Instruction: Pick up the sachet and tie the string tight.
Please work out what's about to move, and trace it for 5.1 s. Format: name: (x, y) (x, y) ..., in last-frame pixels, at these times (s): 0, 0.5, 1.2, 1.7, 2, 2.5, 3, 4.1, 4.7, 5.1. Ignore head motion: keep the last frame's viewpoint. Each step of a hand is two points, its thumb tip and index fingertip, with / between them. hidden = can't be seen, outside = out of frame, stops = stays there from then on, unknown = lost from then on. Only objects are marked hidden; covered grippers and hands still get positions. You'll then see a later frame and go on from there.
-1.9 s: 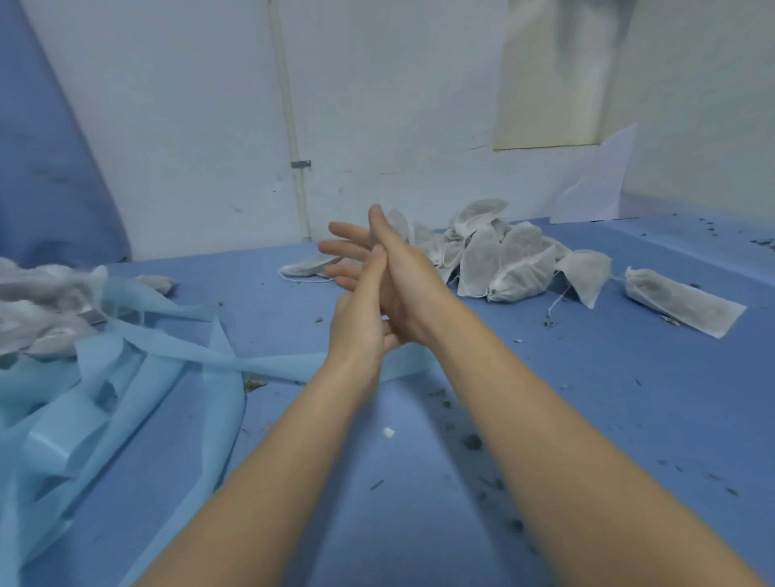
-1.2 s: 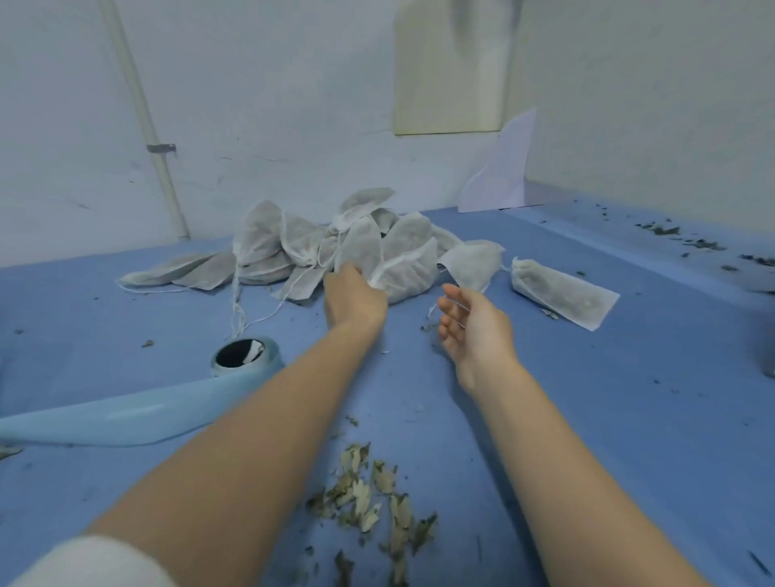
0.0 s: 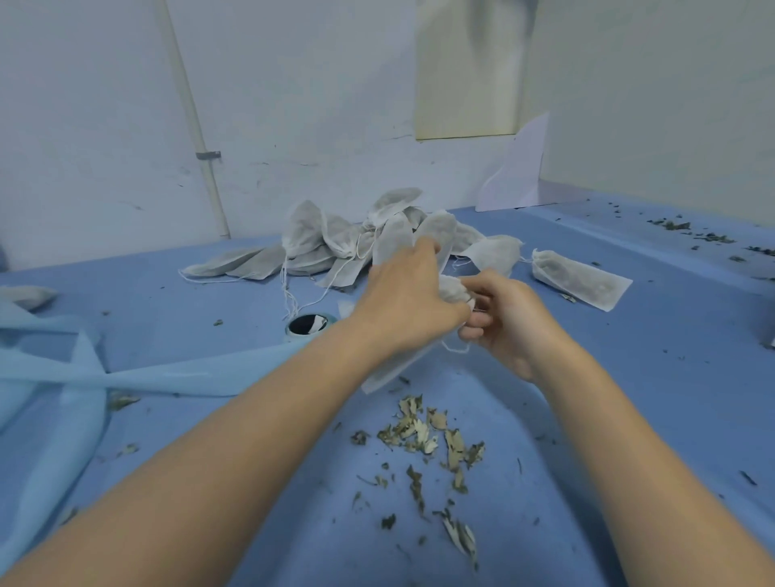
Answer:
white drawstring herb sachet: (426, 336) (369, 368) (348, 393) (333, 412) (271, 408) (276, 409) (336, 404) (277, 409) (272, 410) (359, 419)
left hand: (467, 298)/(442, 250) (417, 329)/(405, 307) (398, 315)/(403, 335) (383, 315)/(387, 320) (376, 311)/(379, 323) (368, 312)/(379, 326) (378, 317)/(391, 320) (373, 316)/(377, 308) (368, 308)/(372, 311) (374, 291)/(383, 314)
right hand: (455, 287)/(459, 295) (427, 324)/(412, 306) (411, 286)/(415, 337) (414, 322)/(395, 310) (398, 336)/(358, 304) (388, 335)/(374, 322) (385, 327)/(388, 344) (385, 320)/(383, 327) (382, 306)/(380, 324) (386, 298)/(384, 312)

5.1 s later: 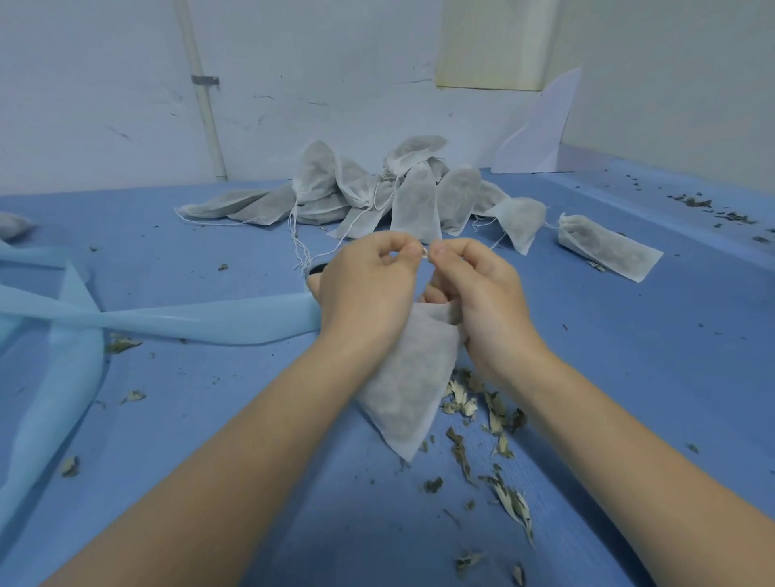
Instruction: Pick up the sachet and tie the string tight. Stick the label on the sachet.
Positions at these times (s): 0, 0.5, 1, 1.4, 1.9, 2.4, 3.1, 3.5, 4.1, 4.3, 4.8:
white drawstring herb sachet: (412, 375) (425, 370) (443, 298) (415, 302) (380, 271) (296, 239) (325, 246) (328, 248) (332, 249) (333, 248) (341, 240)
label roll with blue backing strip: (315, 275) (315, 275) (315, 275) (315, 275) (315, 275) (315, 275) (334, 293) (339, 296) (341, 299) (344, 299) (348, 301)
white barcode label: hidden hidden hidden hidden hidden hidden (354, 299) (366, 287) (378, 298) (378, 307) (377, 241)
left hand: (417, 237)/(430, 262) (408, 220)/(409, 228) (445, 273)/(446, 274) (429, 234)/(434, 270) (387, 244)/(378, 242) (281, 212)/(268, 212) (304, 214)/(280, 227) (308, 221)/(280, 230) (312, 219)/(284, 233) (313, 218)/(284, 226) (381, 225)/(359, 220)
right hand: (427, 246)/(427, 262) (436, 235)/(436, 244) (485, 226)/(494, 246) (429, 261)/(429, 259) (427, 228)/(412, 210) (327, 306)/(332, 253) (342, 308)/(358, 259) (347, 306)/(360, 275) (358, 301)/(368, 289) (357, 313)/(363, 306) (364, 242)/(366, 203)

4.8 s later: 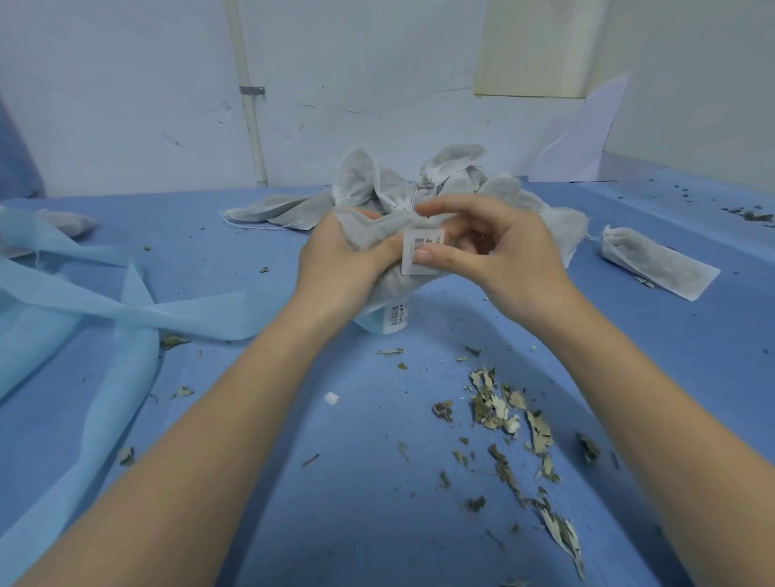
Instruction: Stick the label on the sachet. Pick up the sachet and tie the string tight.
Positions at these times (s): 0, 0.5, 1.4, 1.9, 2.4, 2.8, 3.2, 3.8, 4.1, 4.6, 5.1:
white drawstring herb sachet: (385, 248) (413, 271) (391, 276) outside hidden hidden hidden hidden hidden hidden hidden
white drawstring herb sachet: (568, 229) (568, 229) (568, 229) (568, 229) (568, 229) (568, 229) (566, 224) (554, 232) (523, 267) (484, 317) (404, 341)
white barcode label: (423, 251) (436, 252) (400, 250) hidden hidden hidden hidden hidden hidden hidden hidden
left hand: (428, 235)/(403, 229) (428, 236)/(414, 232) (392, 232)/(384, 239) (306, 208)/(346, 237) (504, 274)/(520, 272) (532, 259)/(546, 262) (551, 234)/(536, 240) (529, 213)/(535, 219) (482, 238)/(506, 244) (453, 274)/(435, 225) (544, 282)/(503, 250)
right hand: (410, 251)/(414, 212) (422, 256)/(434, 201) (402, 259)/(445, 212) (218, 74)/(237, 93) (490, 216)/(488, 219) (578, 233)/(583, 238) (586, 242)/(591, 246) (598, 227)/(588, 210) (574, 220)/(552, 247) (511, 259)/(559, 294) (506, 239)/(510, 269)

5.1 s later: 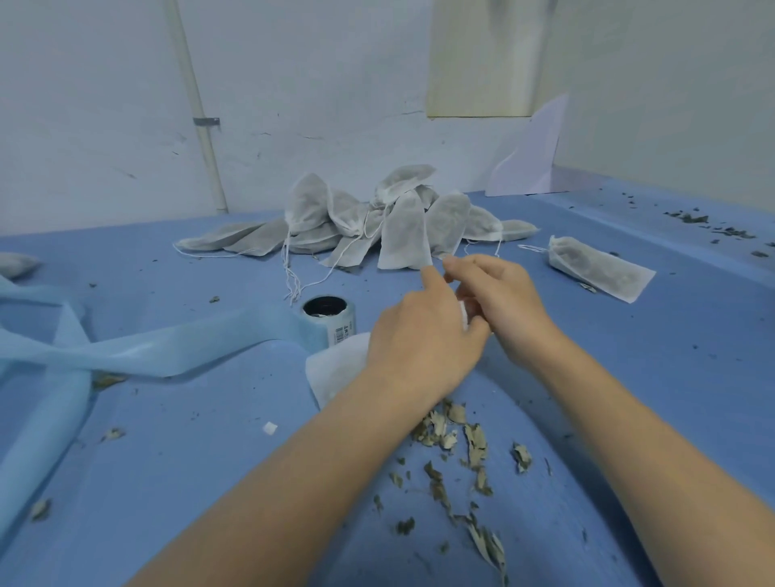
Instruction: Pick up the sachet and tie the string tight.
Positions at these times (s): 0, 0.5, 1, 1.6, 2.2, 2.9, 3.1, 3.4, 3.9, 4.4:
white drawstring herb sachet: (351, 363) (339, 364) (329, 375) (319, 375) (315, 374) (298, 360) (299, 364) (305, 369) (308, 368) (298, 364)
left hand: (477, 297)/(439, 267) (434, 295)/(442, 293) (416, 292)/(423, 306) (405, 270)/(411, 281) (400, 278)/(417, 293) (407, 292)/(408, 302) (408, 291)/(404, 304) (397, 277)/(405, 290) (420, 276)/(419, 264) (400, 269)/(401, 279)
right hand: (440, 257)/(444, 286) (455, 255)/(460, 312) (457, 289)/(434, 270) (427, 285)/(400, 245) (418, 291)/(409, 276) (427, 273)/(432, 294) (421, 295)/(420, 299) (418, 291)/(418, 294) (424, 277)/(418, 281) (419, 265)/(414, 270)

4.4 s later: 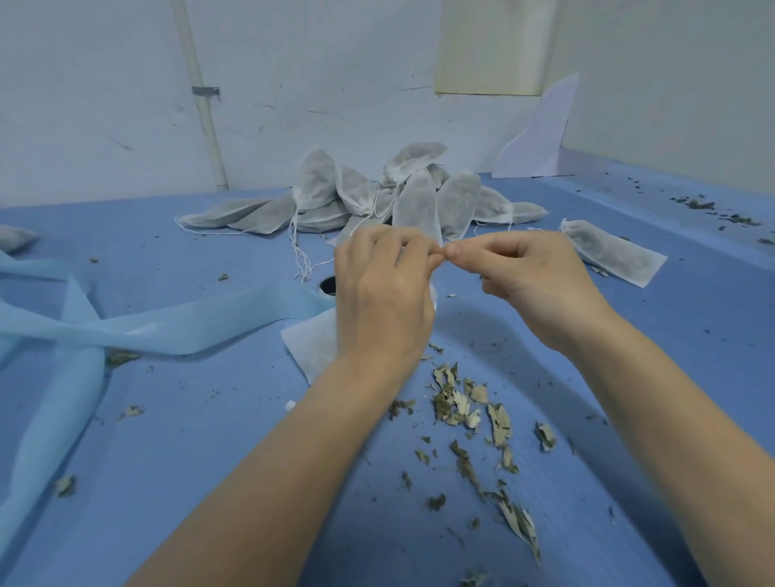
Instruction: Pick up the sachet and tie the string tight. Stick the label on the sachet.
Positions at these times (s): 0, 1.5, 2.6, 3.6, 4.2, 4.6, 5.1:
white drawstring herb sachet: (318, 343) (463, 289) (348, 254) (320, 255) (323, 255) (321, 246) (345, 243)
label roll with blue backing strip: (328, 292) (328, 292) (328, 292) (336, 311) (334, 312) (348, 306) (348, 306)
white barcode label: (359, 310) (359, 310) (359, 310) (353, 310) (341, 313) (325, 338) (360, 276)
left hand: (425, 246)/(425, 258) (450, 266)/(448, 269) (350, 241)/(331, 242) (319, 244)/(298, 246) (322, 244)/(305, 248) (317, 236)/(298, 240) (368, 265)/(363, 242)
right hand: (445, 243)/(440, 248) (502, 213)/(502, 223) (426, 252)/(413, 241) (344, 311)/(360, 294) (334, 307)/(357, 312) (308, 358)/(335, 343) (362, 275)/(386, 266)

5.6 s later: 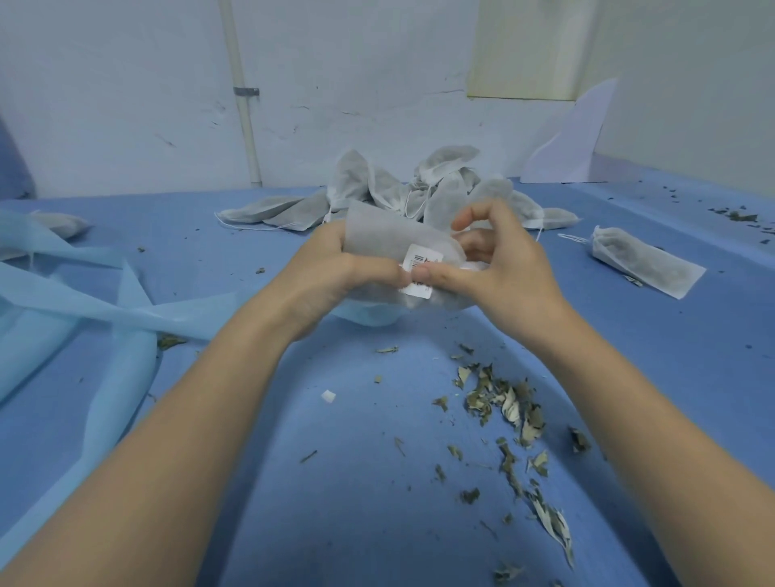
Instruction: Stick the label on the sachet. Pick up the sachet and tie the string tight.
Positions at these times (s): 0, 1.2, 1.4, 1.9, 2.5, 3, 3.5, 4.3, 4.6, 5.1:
white drawstring herb sachet: (397, 246) (218, 121) outside hidden hidden hidden hidden hidden hidden hidden
white drawstring herb sachet: (444, 201) (444, 201) (444, 201) (448, 200) (451, 199) (479, 189) (434, 272) (328, 380) (324, 386) (306, 396)
white barcode label: (420, 270) (248, 115) hidden hidden hidden hidden hidden hidden hidden hidden
left hand: (407, 282)/(417, 251) (283, 231)/(303, 269) (258, 229)/(294, 248) (426, 206)/(435, 216) (446, 216)/(436, 212) (487, 216)/(480, 210) (431, 291)/(408, 269) (480, 310)/(452, 326) (440, 297)/(456, 318) (426, 299)/(428, 309)
right hand: (407, 268)/(451, 228) (295, 129)/(326, 142) (170, 83)/(214, 103) (418, 177)/(416, 182) (449, 210)/(454, 218) (483, 205)/(471, 216) (482, 250)/(469, 255) (467, 270)/(473, 311) (480, 289)/(489, 309) (455, 324)/(407, 286)

